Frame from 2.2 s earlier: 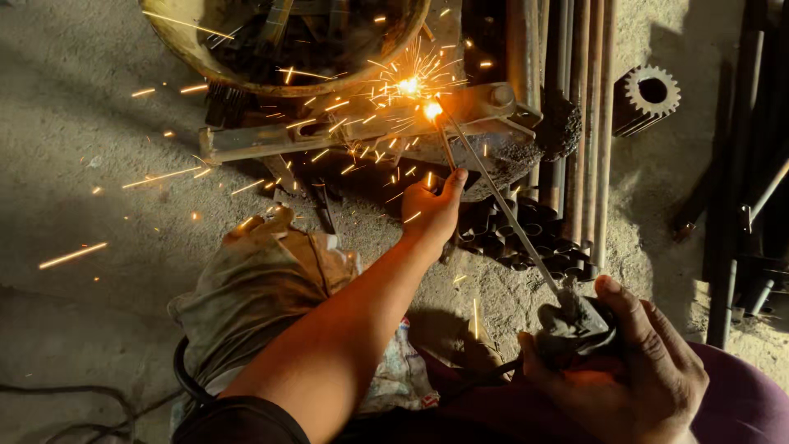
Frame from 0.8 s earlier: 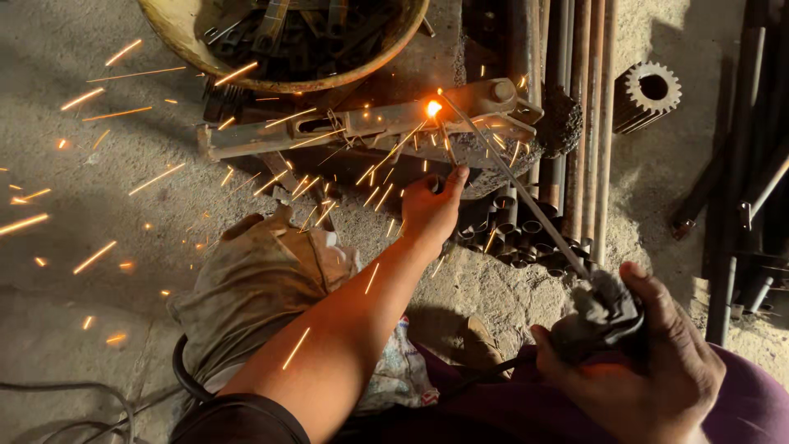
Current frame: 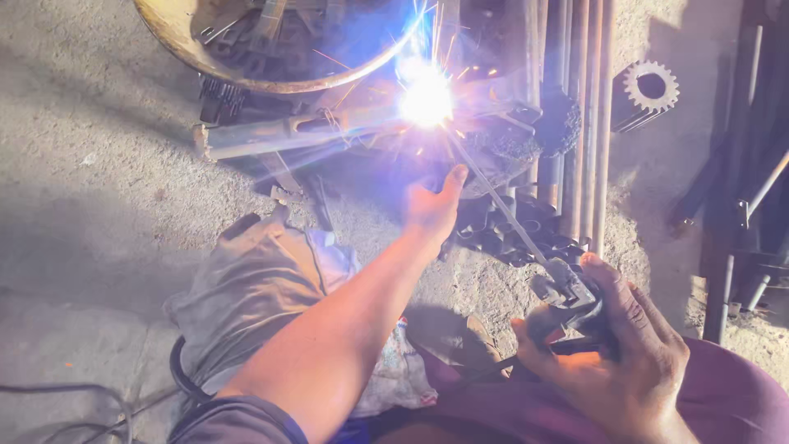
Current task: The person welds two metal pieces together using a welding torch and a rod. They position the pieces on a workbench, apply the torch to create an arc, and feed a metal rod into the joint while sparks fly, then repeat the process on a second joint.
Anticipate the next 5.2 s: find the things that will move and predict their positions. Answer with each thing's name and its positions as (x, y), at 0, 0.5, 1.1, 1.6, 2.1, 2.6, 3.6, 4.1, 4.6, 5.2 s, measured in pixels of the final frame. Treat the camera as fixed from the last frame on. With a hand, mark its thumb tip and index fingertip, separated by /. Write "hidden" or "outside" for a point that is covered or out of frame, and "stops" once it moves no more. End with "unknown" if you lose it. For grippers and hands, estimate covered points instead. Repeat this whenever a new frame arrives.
welding electrode holder with electrode: (568, 305) (602, 306) (600, 295) (616, 284) (659, 285) (610, 287) (614, 279) (597, 314) (534, 313) (528, 314)
left hand: (463, 168)/(451, 200) (462, 169)/(457, 195) (462, 169)/(449, 204) (459, 172)/(456, 198) (452, 167)/(455, 177) (454, 171)/(459, 176) (454, 173)/(460, 186) (486, 199)/(475, 206) (491, 284)/(480, 261) (485, 284)/(477, 266)
right hand: (518, 322)/(592, 254) (539, 323)/(631, 256) (536, 320)/(617, 246) (554, 324)/(625, 251) (566, 310)/(653, 257) (543, 315)/(635, 248) (549, 313)/(630, 242) (609, 318)/(609, 263) (517, 333)/(557, 270) (511, 332)/(556, 272)

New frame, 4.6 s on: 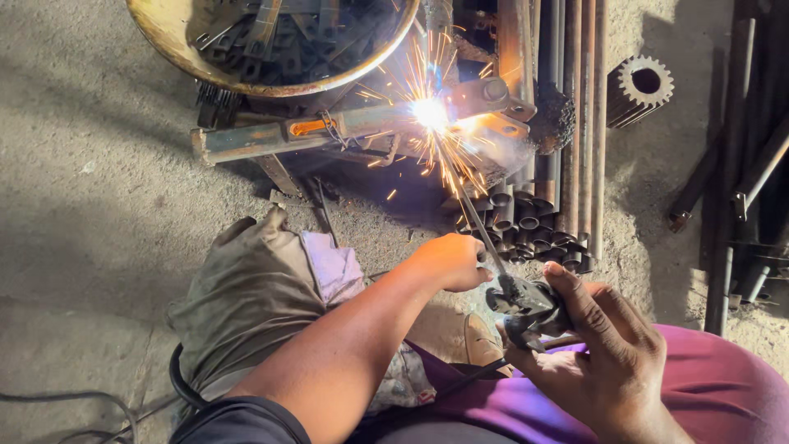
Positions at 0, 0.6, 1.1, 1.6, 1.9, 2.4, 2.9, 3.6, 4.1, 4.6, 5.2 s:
welding electrode holder with electrode: (530, 308) (524, 310) (504, 335) (493, 331) (491, 327) (495, 324) (590, 299) (593, 284) (596, 284) (591, 294) (505, 314)
left hand: (491, 279)/(480, 257) (485, 279)/(478, 262) (493, 271)/(478, 252) (489, 196)/(480, 216) (490, 193)/(482, 213) (479, 190)/(476, 212) (472, 181)/(474, 197) (462, 173)/(467, 192) (456, 165)/(466, 182) (475, 183)/(475, 200) (501, 252)/(488, 248)
right hand: (514, 329)/(553, 265) (508, 328)/(551, 267) (491, 359)/(529, 292) (493, 355)/(516, 292) (487, 353)/(511, 291) (491, 349)/(516, 287) (535, 332)/(602, 258) (542, 326)/(598, 260) (547, 325)/(606, 244) (546, 317)/(592, 254) (493, 339)/(532, 274)

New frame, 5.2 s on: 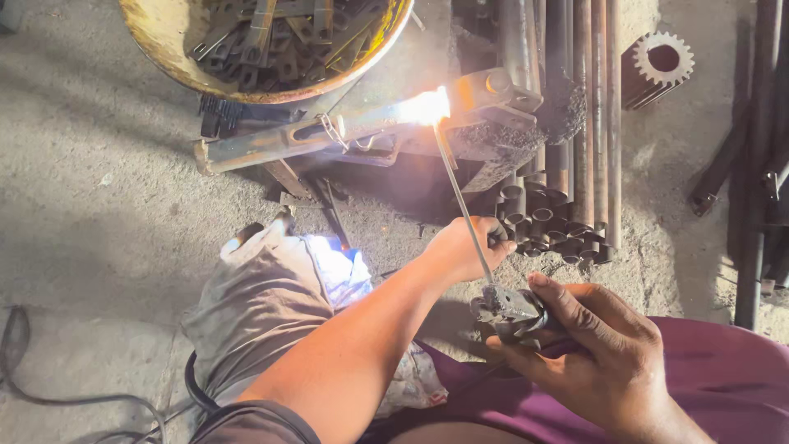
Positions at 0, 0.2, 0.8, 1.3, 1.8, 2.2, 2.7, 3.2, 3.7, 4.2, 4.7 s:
welding electrode holder with electrode: (512, 313) (513, 318) (506, 321) (502, 331) (506, 318) (504, 315) (501, 318) (501, 307) (509, 318) (506, 315) (506, 310)
left hand: (512, 248)/(499, 244) (514, 248)/(497, 239) (516, 246)/(499, 232) (513, 225)/(500, 230) (464, 167)/(473, 182) (466, 163)/(474, 163) (460, 168)/(472, 174) (462, 169)/(470, 180) (459, 165)/(472, 169) stops
right hand: (501, 339)/(537, 273) (505, 350)/(544, 284) (503, 348)/(528, 283) (498, 359)/(532, 286) (494, 346)/(529, 278) (491, 344)/(527, 278) (490, 342)/(519, 272) (489, 333)/(524, 267) (490, 350)/(539, 276) (492, 340)/(525, 274) (499, 339)/(528, 274)

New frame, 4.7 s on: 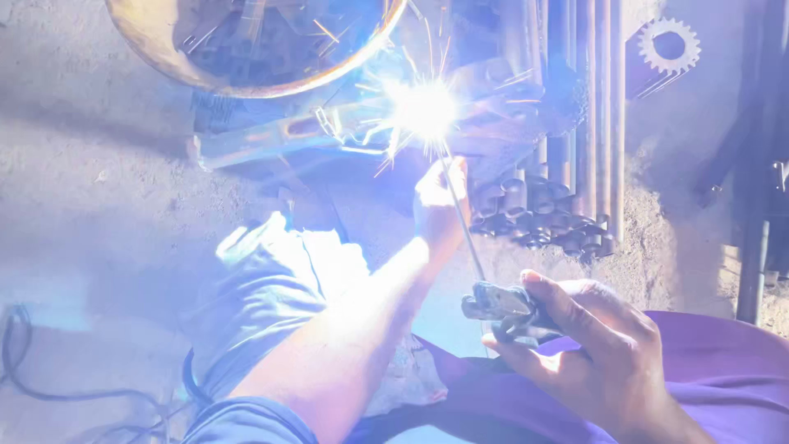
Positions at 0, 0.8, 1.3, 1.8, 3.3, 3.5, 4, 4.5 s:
welding electrode holder with electrode: (505, 308) (507, 308) (500, 296) (501, 293) (510, 308) (500, 298) (501, 297) (527, 304)
right hand: (499, 337)/(527, 271) (491, 336)/(516, 264) (485, 329)/(524, 260) (492, 327)/(527, 258) (489, 335)/(541, 260) (484, 336)/(520, 260) (491, 325)/(520, 256) (503, 327)/(549, 265)

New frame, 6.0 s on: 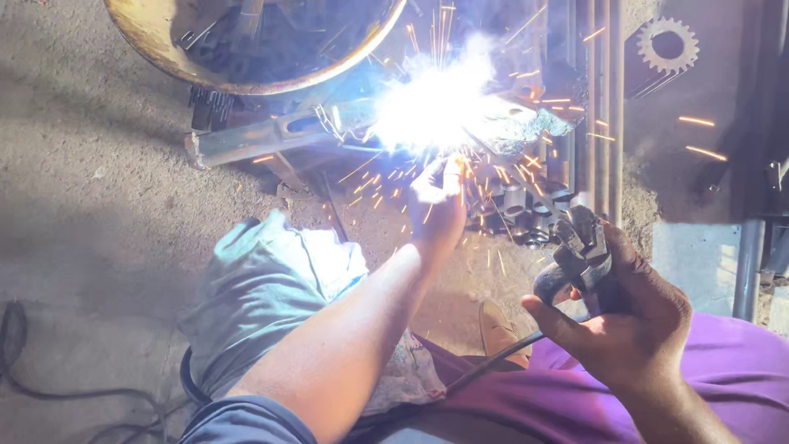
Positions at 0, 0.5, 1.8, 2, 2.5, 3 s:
welding electrode holder with electrode: (582, 257) (579, 257) (599, 231) (592, 241) (571, 240) (572, 234)
left hand: (458, 155)/(467, 178) (462, 175)/(456, 152) (404, 104)/(399, 117) (389, 88)/(375, 95) (394, 78)/(377, 85) (391, 76)/(376, 57)
right hand: (533, 297)/(580, 256) (529, 296)/(588, 216) (555, 274)/(590, 222) (549, 276)/(581, 229) (528, 283)/(565, 218) (525, 274)/(582, 201)

